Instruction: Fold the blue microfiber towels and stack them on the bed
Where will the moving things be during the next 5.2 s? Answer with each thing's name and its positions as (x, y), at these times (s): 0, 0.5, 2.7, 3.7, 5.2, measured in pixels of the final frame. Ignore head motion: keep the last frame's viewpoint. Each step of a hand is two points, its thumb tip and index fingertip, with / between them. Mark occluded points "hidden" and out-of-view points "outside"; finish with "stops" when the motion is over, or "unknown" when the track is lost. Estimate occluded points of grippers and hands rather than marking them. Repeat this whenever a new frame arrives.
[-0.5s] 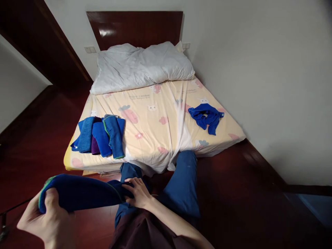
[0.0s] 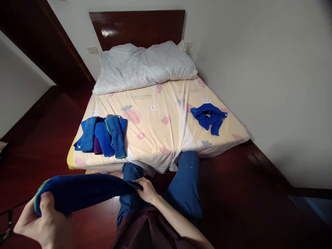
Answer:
blue microfiber towel with green trim: (86, 192) (91, 192) (90, 197) (172, 126) (167, 102)
right hand: (135, 189)/(131, 183) (143, 187)/(139, 186) (153, 175)/(151, 174) (243, 105)/(240, 105) unknown

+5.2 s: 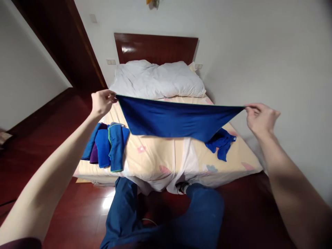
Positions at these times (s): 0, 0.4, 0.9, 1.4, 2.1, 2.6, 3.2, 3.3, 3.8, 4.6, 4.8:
blue microfiber towel with green trim: (174, 119) (168, 131) (165, 148) stops
crumpled blue microfiber towel: (222, 142) (222, 142) (222, 142) (222, 142) (214, 132) (215, 131) (217, 135) stops
left hand: (115, 95)/(117, 97) (120, 146)/(125, 143) (125, 166)/(128, 168) (125, 167)/(126, 171) (154, 157)/(157, 150) (153, 157)/(156, 149) (155, 146)/(156, 140) (154, 142)/(153, 136) (144, 133)/(140, 128) (149, 135)/(146, 130) (161, 142)/(160, 136)

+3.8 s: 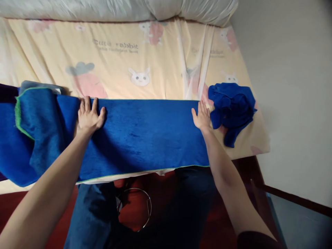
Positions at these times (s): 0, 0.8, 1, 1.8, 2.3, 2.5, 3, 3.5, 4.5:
left hand: (105, 108)/(96, 98) (115, 114)/(109, 102) (140, 128)/(138, 115) (115, 134)/(109, 121) (106, 135)/(100, 121) (118, 144)/(114, 129) (137, 160)/(137, 145) (118, 163)/(114, 147) (96, 178)/(91, 161)
right hand: (194, 109)/(199, 101) (181, 110)/(186, 99) (148, 126)/(150, 112) (186, 133)/(190, 123) (196, 134)/(201, 124) (181, 136)/(186, 124) (139, 157)/(140, 142) (176, 151)/(179, 138) (198, 158)/(201, 145)

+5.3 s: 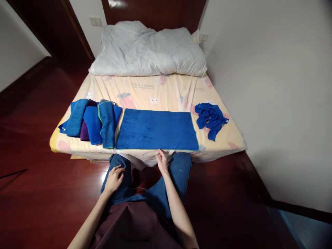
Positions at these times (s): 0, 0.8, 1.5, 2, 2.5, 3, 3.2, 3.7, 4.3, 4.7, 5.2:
blue microfiber towel with green trim: (157, 129) (157, 129) (157, 129) (157, 129) (160, 128) (160, 129) (160, 129) (160, 128) (160, 124) (172, 107) (154, 94)
left hand: (123, 173)/(126, 171) (123, 173)/(126, 172) (142, 147)/(145, 148) (159, 112)/(160, 111) (161, 111)/(160, 111) (161, 110)/(159, 110) (160, 108)/(159, 106) (160, 109)/(160, 107) (159, 91)/(160, 91) (136, 57)/(135, 59) (98, 30)/(97, 30)
right hand: (157, 155)/(158, 150) (155, 152)/(159, 145) (154, 151)/(158, 143) (155, 151)/(158, 146) (155, 150)/(158, 144) (155, 150)/(158, 145) (156, 152)/(159, 147) (156, 151)/(159, 147) (175, 144)/(175, 143) (215, 110)/(216, 107) (230, 70)/(236, 69)

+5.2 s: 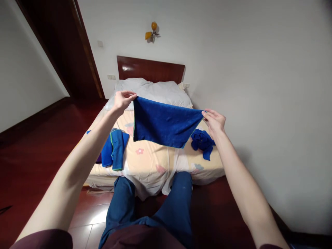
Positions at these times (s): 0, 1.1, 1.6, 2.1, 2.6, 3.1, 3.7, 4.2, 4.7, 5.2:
blue microfiber towel with green trim: (163, 123) (164, 134) (159, 156) (159, 125) (153, 149) (153, 151) (152, 153) stops
left hand: (138, 96)/(135, 95) (135, 113)/(131, 109) (125, 142)/(125, 139) (136, 113)/(133, 110) (132, 157)/(132, 154) (129, 160)/(130, 160) (129, 164)/(132, 158) (141, 167)/(141, 160) (141, 167)/(142, 160) (174, 165)/(173, 166)
right hand: (201, 112)/(205, 110) (201, 125)/(204, 122) (199, 147)/(200, 145) (186, 120)/(189, 119) (172, 159)/(174, 160) (173, 165)/(174, 166) (172, 166)/(174, 167) (170, 150)/(171, 150) (170, 142)/(170, 143) (170, 141)/(170, 142)

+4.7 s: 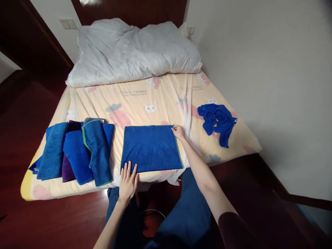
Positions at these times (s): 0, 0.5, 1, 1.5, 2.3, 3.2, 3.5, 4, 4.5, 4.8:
left hand: (137, 175)/(136, 164) (182, 166)/(181, 166) (183, 163)/(182, 163) (172, 154)/(172, 153) (147, 151)/(145, 141) (125, 180)/(128, 169) (124, 177)/(130, 167) (122, 180)/(129, 173) (121, 177)/(126, 169) (122, 176)/(128, 170)
right hand: (172, 129)/(172, 129) (172, 126)/(172, 127) (173, 124)/(174, 126) (171, 127)/(171, 122) (156, 149)/(155, 139) (179, 172)/(175, 166) (181, 170)/(176, 164) (184, 169)/(178, 165) (185, 169)/(179, 162) (184, 168)/(178, 161)

